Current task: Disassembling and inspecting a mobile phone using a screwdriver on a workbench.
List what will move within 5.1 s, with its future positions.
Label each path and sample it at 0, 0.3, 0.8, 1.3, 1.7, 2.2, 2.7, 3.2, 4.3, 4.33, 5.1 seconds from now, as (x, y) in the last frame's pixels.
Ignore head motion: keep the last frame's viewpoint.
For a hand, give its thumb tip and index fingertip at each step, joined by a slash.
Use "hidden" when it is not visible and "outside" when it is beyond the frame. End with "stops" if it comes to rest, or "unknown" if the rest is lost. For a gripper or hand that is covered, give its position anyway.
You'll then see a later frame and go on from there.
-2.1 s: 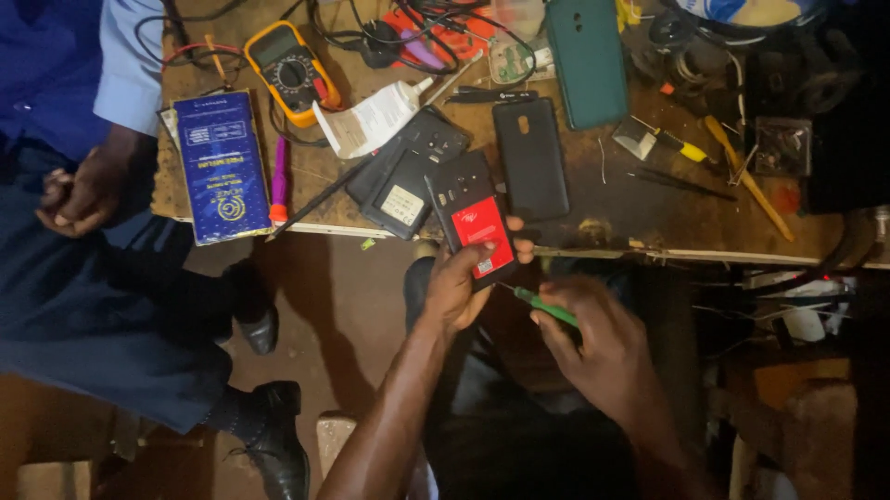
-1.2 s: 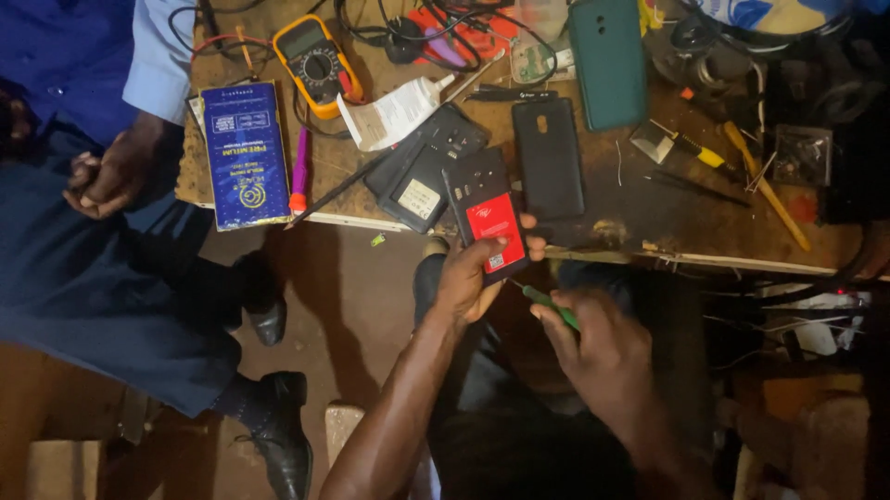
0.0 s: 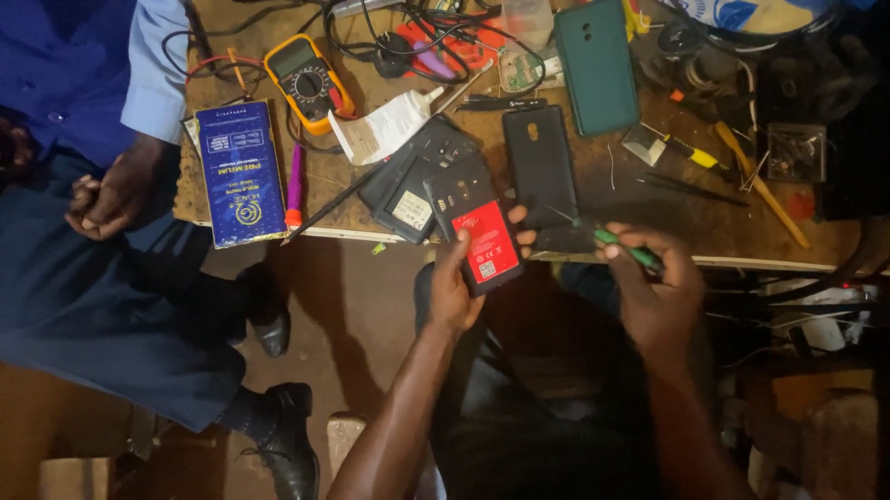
black phone with red battery: (474, 225) (482, 227) (486, 232) (485, 235) (486, 233) (487, 233) (492, 234) (496, 233) (485, 233) stops
green screwdriver: (613, 242) (597, 266) (592, 270) (589, 271) (591, 271) (595, 276) (593, 283) (588, 286) (561, 256) (561, 257) (571, 262)
left hand: (467, 231)/(499, 206) (486, 249)/(510, 217) (494, 255)/(514, 222) (493, 256)/(516, 228) (491, 256)/(518, 230) (498, 262)/(518, 233) (507, 266)/(519, 234) (486, 245)/(517, 232) (427, 231)/(508, 217) (428, 231)/(507, 217) (432, 227)/(518, 226)
right hand: (616, 252)/(629, 246) (613, 278)/(623, 269) (605, 278)/(618, 269) (606, 276)/(617, 271) (606, 279)/(621, 275) (607, 283)/(622, 281) (597, 289)/(613, 288) (583, 294)/(581, 278) (553, 261)/(563, 243) stops

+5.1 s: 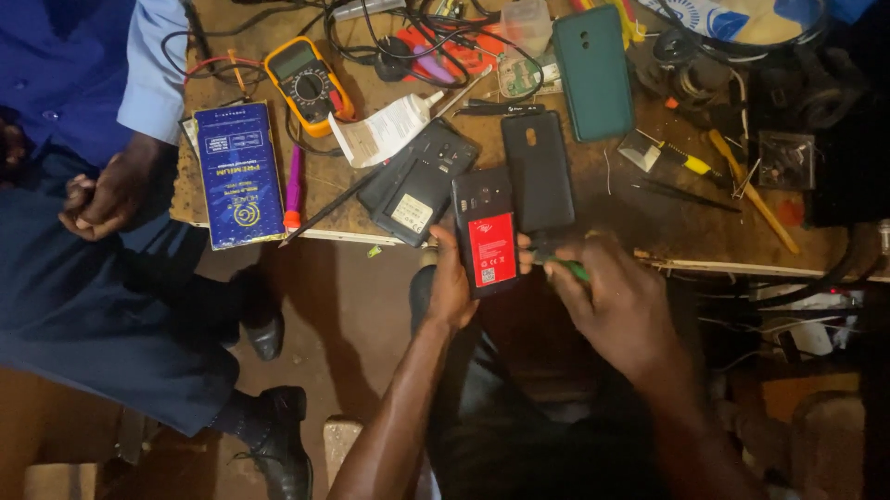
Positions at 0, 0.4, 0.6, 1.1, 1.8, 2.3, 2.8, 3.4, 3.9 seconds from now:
black phone with red battery: (487, 232) (486, 232) (486, 236) (486, 234) (484, 236) (491, 238) (516, 242) (500, 240) (512, 246)
green screwdriver: (567, 265) (567, 267) (559, 267) (573, 272) (600, 237) (597, 246) (596, 251) (604, 254) (592, 258)
left hand: (430, 230)/(515, 230) (433, 228)/(505, 222) (436, 230)/(511, 229) (445, 228)/(515, 233) (430, 230)/(520, 217) (446, 236)/(527, 234) (479, 247)/(544, 244) (455, 243)/(529, 239) (471, 245)/(544, 244)
right hand: (551, 266)/(562, 251) (555, 270)/(564, 254) (552, 271)/(563, 249) (566, 284)/(578, 264) (603, 243)/(610, 237) (600, 249)/(607, 246) (600, 256)/(609, 253) (609, 258)/(618, 256) (598, 258)/(605, 256)

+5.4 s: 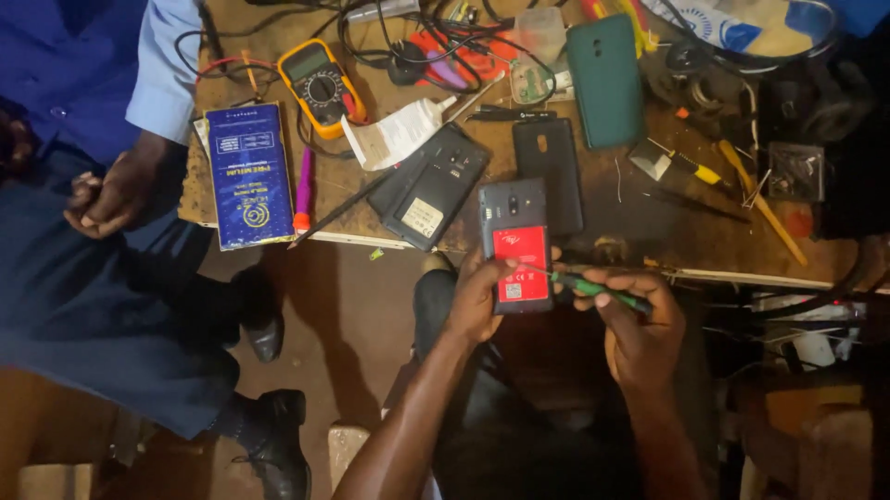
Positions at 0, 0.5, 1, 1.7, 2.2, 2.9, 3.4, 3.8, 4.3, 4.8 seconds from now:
green screwdriver: (584, 286) (591, 285) (591, 287) (601, 296) (576, 328) (560, 330) (536, 318) (546, 320) (541, 313) (545, 312)
left hand: (519, 263)/(523, 232) (524, 253)/(523, 232) (530, 253)/(530, 233) (463, 247)/(544, 227) (457, 252)/(554, 241) (463, 255)/(549, 241) (449, 251)/(540, 236) (447, 250)/(540, 236) (440, 248)/(532, 229) (441, 246)/(532, 228)
right hand: (599, 294)/(612, 286) (605, 295)/(618, 287) (603, 295)/(617, 288) (614, 312)/(629, 304) (578, 344)/(587, 330) (568, 346)/(563, 337) (539, 340)/(548, 323) (547, 337)/(545, 318) (540, 327)/(543, 308) (539, 323)/(550, 305)

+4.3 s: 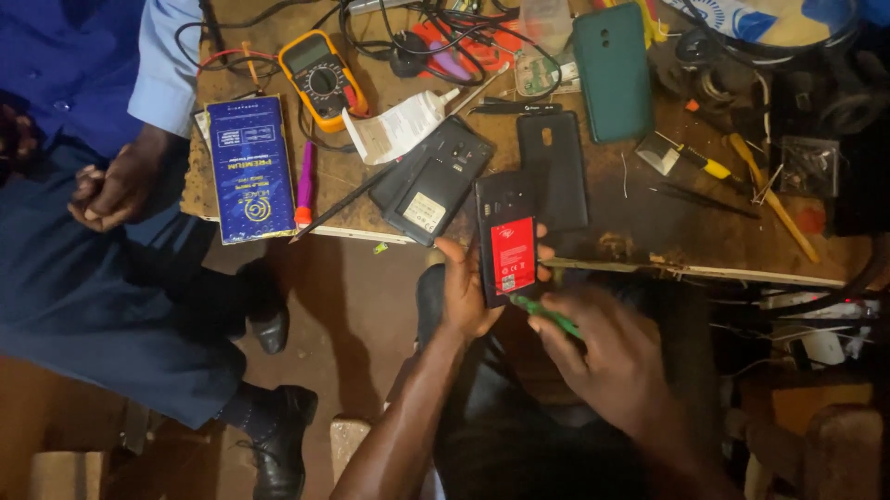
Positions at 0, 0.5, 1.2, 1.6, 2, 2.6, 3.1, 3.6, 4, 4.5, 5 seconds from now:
black phone with red battery: (508, 239) (512, 238) (509, 235) (504, 237) (487, 228) (487, 232) (515, 246) (526, 251) stops
green screwdriver: (542, 311) (547, 310) (523, 311) (534, 320) (604, 262) (594, 253) (580, 289) (570, 287) (571, 285) (574, 291) (569, 306)
left hand: (442, 244)/(536, 226) (442, 241)/(536, 224) (442, 241)/(541, 228) (437, 239)/(530, 221) (432, 237)/(495, 200) (431, 236)/(490, 201) (455, 225)/(523, 203) (472, 227)/(529, 207) (475, 227)/(531, 208) (475, 234)/(529, 217) (470, 242)/(551, 234)
right hand: (542, 326)/(545, 307) (540, 321)/(552, 303) (531, 333)/(534, 327) (539, 332)/(540, 313) (612, 273)/(617, 264) (603, 264)/(608, 256) (593, 298)/(603, 282) (581, 295)/(594, 282) (579, 293)/(591, 280) (583, 303)/(598, 292) (574, 321)/(581, 308)

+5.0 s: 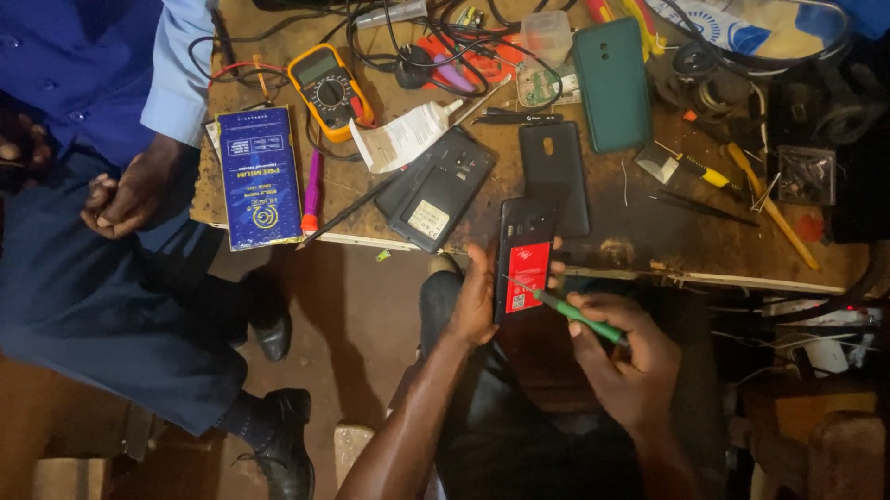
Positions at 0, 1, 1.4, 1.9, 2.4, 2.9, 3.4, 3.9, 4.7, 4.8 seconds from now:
black phone with red battery: (524, 260) (524, 259) (522, 256) (523, 258) (521, 255) (523, 257) (520, 257) (519, 257) (497, 239) (496, 244)
green screwdriver: (569, 311) (560, 305) (556, 305) (558, 300) (557, 299) (552, 300) (546, 297) (547, 301) (615, 193) (611, 188)
left hand: (472, 250)/(551, 241) (466, 254)/(546, 236) (463, 254)/(550, 240) (460, 251)/(532, 235) (459, 252)/(546, 235) (461, 254)/(548, 240) (458, 254)/(544, 238) (463, 258)/(543, 236) (426, 237)/(505, 206) (433, 235)/(506, 209)
right hand: (574, 326)/(581, 313) (560, 318)/(565, 293) (553, 317)/(559, 302) (550, 307)/(564, 289) (548, 309)/(563, 290) (541, 313)/(551, 299) (533, 310)/(542, 297) (536, 309)/(544, 291) (616, 219)/(607, 209) (614, 215)/(605, 203)

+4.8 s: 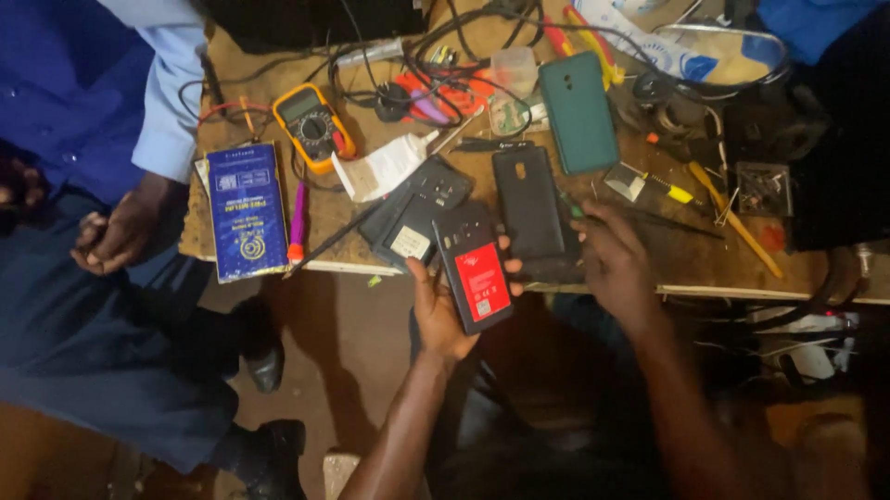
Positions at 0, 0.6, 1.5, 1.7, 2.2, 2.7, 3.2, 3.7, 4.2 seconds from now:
black phone with red battery: (473, 267) (463, 266) (462, 269) (461, 269) (464, 267) (467, 270) (464, 272) (479, 289) (506, 296)
green screwdriver: (577, 210) (596, 201) stops
black phone back cover: (530, 201) (527, 204) (540, 223) (539, 223) (541, 230) (538, 252) (527, 291) (584, 278) (549, 286)
left hand: (412, 260)/(481, 233) (422, 267)/(472, 236) (421, 266)/(471, 234) (421, 267)/(471, 234) (423, 267)/(473, 237) (425, 266)/(460, 242) (427, 265)/(463, 242) (455, 281)/(491, 262) (496, 282)/(479, 238)
right hand: (583, 234)/(575, 223) (562, 227)/(568, 214) (580, 236)/(589, 220) (579, 238)/(591, 221) (567, 245)/(578, 226) (561, 283)/(571, 260) (575, 276)/(560, 266) (616, 288)/(606, 274) (568, 305)/(569, 281)

